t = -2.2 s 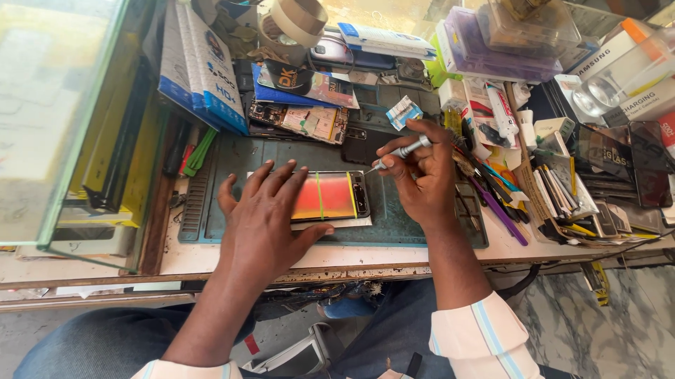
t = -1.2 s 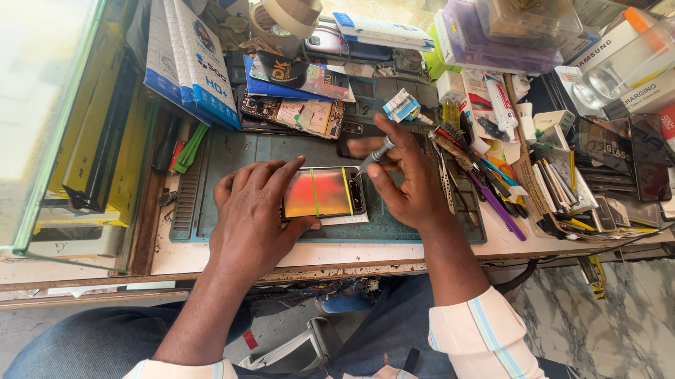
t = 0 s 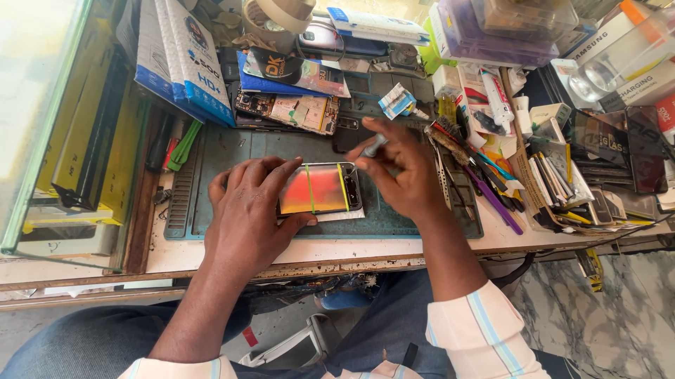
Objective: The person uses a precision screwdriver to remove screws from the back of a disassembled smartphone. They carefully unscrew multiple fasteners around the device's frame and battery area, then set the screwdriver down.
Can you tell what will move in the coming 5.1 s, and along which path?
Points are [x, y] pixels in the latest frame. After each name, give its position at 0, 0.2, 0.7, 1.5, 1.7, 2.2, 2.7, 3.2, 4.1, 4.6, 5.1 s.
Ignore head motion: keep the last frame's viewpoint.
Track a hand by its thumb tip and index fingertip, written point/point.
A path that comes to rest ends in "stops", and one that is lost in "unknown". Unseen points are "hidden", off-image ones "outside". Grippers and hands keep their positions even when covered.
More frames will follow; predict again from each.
silver precision screwdriver: [371, 149] [370, 151] [378, 148] [382, 155] [378, 181] [377, 186] [383, 180] [327, 158] [301, 157] [310, 101] [286, 126]
left hand: [313, 221]/[297, 161] [314, 221]/[298, 160] [314, 222]/[297, 157] [315, 223]/[290, 147] [289, 194]/[266, 133] [208, 156]/[214, 142] [214, 163]/[215, 151] [258, 178]/[264, 167] [251, 181]/[251, 178] [243, 175]/[248, 181] [246, 175]/[251, 179]
right hand: [361, 163]/[368, 117] [360, 165]/[368, 116] [363, 159]/[384, 112] [358, 168]/[358, 145] [359, 199]/[360, 190] [364, 200]/[363, 194] [367, 193]/[364, 189] [306, 173]/[310, 164] [273, 174]/[263, 168] [304, 107]/[303, 95] [276, 146]/[294, 80]

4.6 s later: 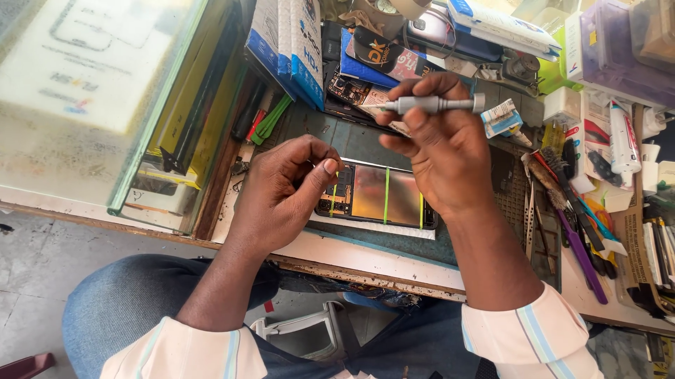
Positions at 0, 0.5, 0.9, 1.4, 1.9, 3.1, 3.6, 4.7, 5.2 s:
silver precision screwdriver: [427, 104] [395, 125] [391, 130] [388, 130] [367, 139] [337, 139] [338, 142] [362, 133] [467, 113]
left hand: [332, 162]/[333, 169] [335, 163]/[336, 168] [334, 165]/[334, 169] [334, 169]/[331, 168] [308, 156]/[313, 143] [314, 223]/[318, 155] [316, 226]/[317, 160] [317, 222]/[322, 153] [323, 166]/[319, 154]
right hand: [421, 109]/[420, 95] [377, 143]/[421, 79] [374, 153]/[415, 80] [369, 152]/[410, 81] [347, 164]/[373, 92] [324, 165]/[332, 101] [326, 164]/[329, 107] [337, 150]/[360, 101] [443, 119]/[489, 72]

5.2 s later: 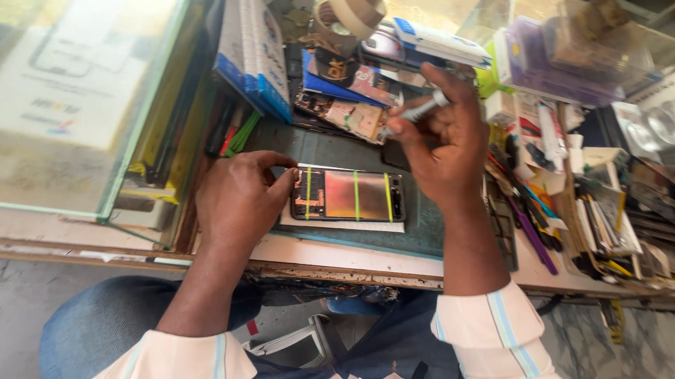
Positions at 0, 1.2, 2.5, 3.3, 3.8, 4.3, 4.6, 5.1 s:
silver precision screwdriver: [415, 113] [435, 183] [404, 166] [378, 172] [350, 182] [323, 184] [307, 189] [305, 189]
left hand: [293, 173]/[288, 163] [292, 176]/[289, 156] [327, 203]/[326, 184] [327, 195]/[325, 188] [281, 179]/[285, 161] [283, 194]/[287, 170] [286, 194]/[287, 173] [285, 196]/[285, 176]
right hand: [395, 120]/[427, 76] [426, 182]/[452, 145] [394, 167]/[427, 127] [364, 180]/[398, 138] [335, 193]/[357, 146] [306, 197]/[316, 149] [298, 203]/[292, 158] [291, 211]/[284, 158]

